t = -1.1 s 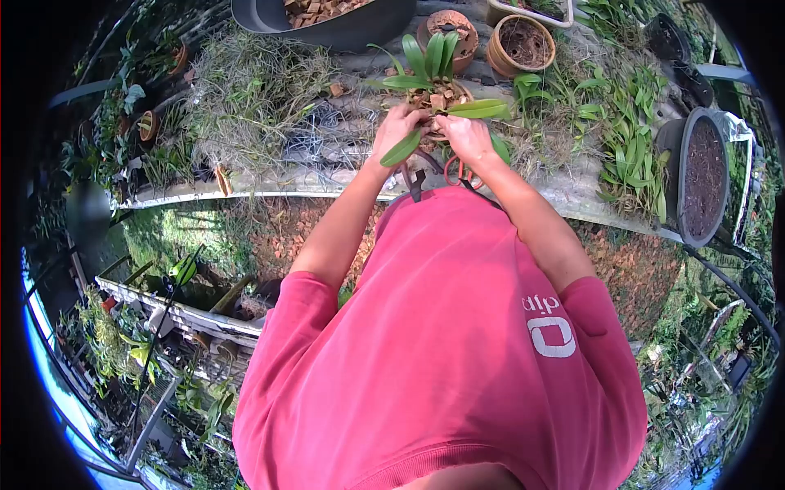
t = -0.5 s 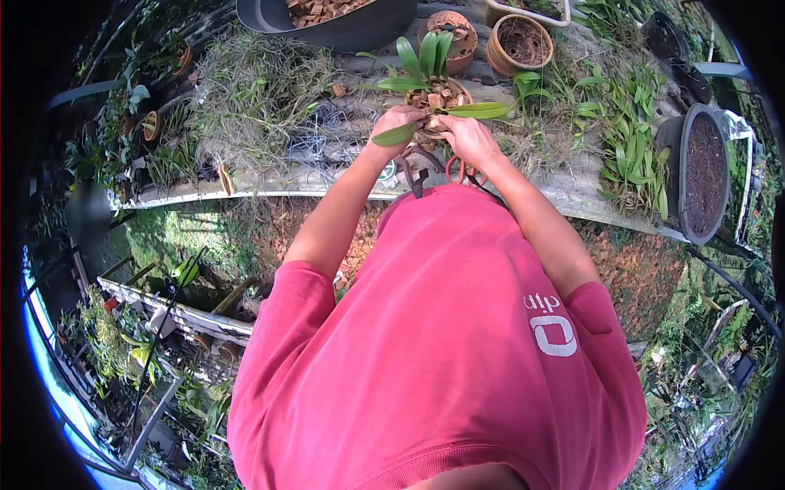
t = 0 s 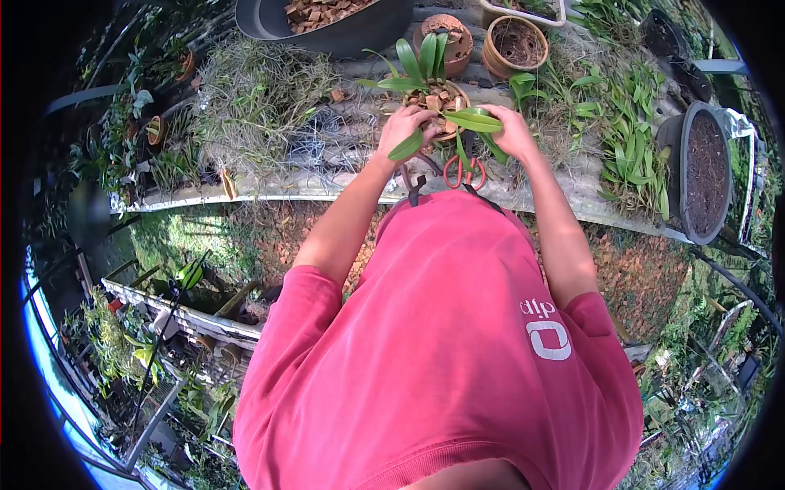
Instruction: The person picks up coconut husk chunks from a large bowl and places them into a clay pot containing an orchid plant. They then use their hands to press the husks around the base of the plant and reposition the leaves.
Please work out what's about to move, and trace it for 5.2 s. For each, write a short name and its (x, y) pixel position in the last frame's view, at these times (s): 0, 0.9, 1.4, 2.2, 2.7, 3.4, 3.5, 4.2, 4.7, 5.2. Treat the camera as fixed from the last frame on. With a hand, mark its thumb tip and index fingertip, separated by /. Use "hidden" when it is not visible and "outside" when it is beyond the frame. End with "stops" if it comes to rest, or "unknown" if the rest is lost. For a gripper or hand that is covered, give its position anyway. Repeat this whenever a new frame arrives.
left hand: (436, 130)/(432, 114) (425, 116)/(421, 109) (419, 122)/(422, 109) (423, 117)/(420, 107) (423, 117)/(419, 105) (424, 116)/(420, 110) (424, 116)/(420, 110) (426, 115)/(423, 106) (429, 113)/(428, 104) (428, 116)/(429, 105)
right hand: (485, 122)/(479, 109) (461, 119)/(463, 111) (458, 115)/(462, 112) (452, 114)/(454, 109) (468, 109)/(463, 101) (469, 105)/(464, 101) (469, 112)/(463, 106) (463, 106)/(457, 99) (451, 102)/(448, 97) (463, 103)/(462, 97)

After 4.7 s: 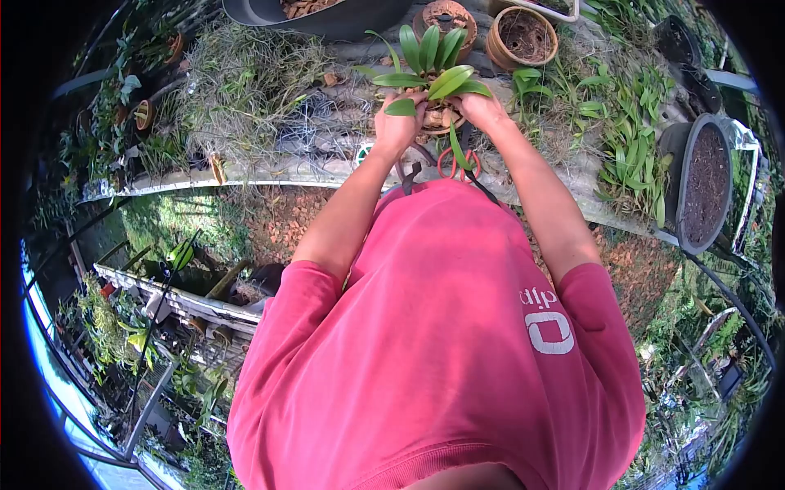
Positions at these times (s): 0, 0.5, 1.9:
left hand: (425, 105)/(425, 96) (424, 109)/(426, 97) (416, 111)/(398, 97)
right hand: (449, 95)/(446, 89) (462, 97)/(462, 90) (459, 115)/(463, 102)

